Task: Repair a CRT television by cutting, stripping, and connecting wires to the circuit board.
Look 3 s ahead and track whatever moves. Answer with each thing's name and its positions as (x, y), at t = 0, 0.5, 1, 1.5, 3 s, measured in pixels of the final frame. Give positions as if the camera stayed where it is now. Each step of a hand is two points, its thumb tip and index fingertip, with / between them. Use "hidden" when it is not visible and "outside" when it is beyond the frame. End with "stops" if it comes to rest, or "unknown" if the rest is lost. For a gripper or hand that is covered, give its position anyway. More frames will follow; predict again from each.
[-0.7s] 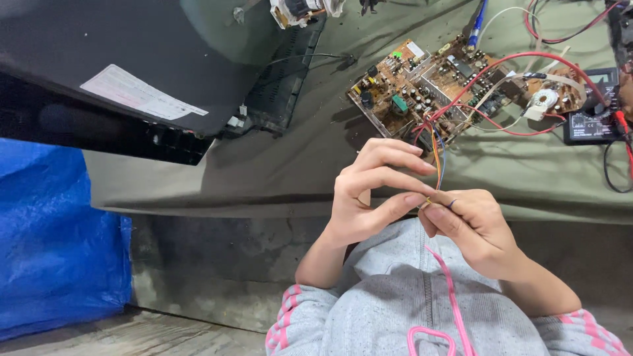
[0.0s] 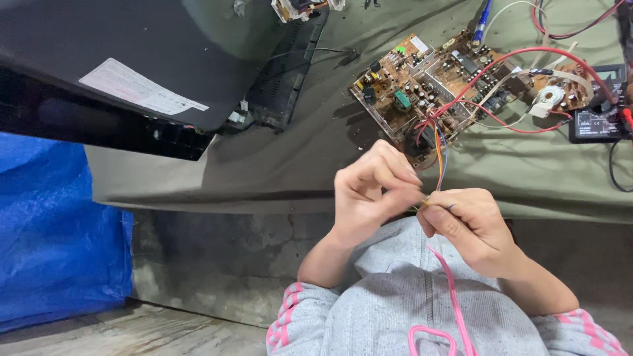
multicolored wire bundle: (440, 176) (446, 177) (447, 174) (457, 174) (472, 173)
left hand: (419, 192)/(405, 193) (434, 209)/(420, 174) (395, 211)/(389, 191) (385, 218)/(413, 215) (397, 221)/(379, 233)
right hand: (429, 206)/(426, 238) (422, 207)/(422, 227) (430, 215)/(419, 216) (431, 220)/(420, 231) (426, 221)/(424, 224)

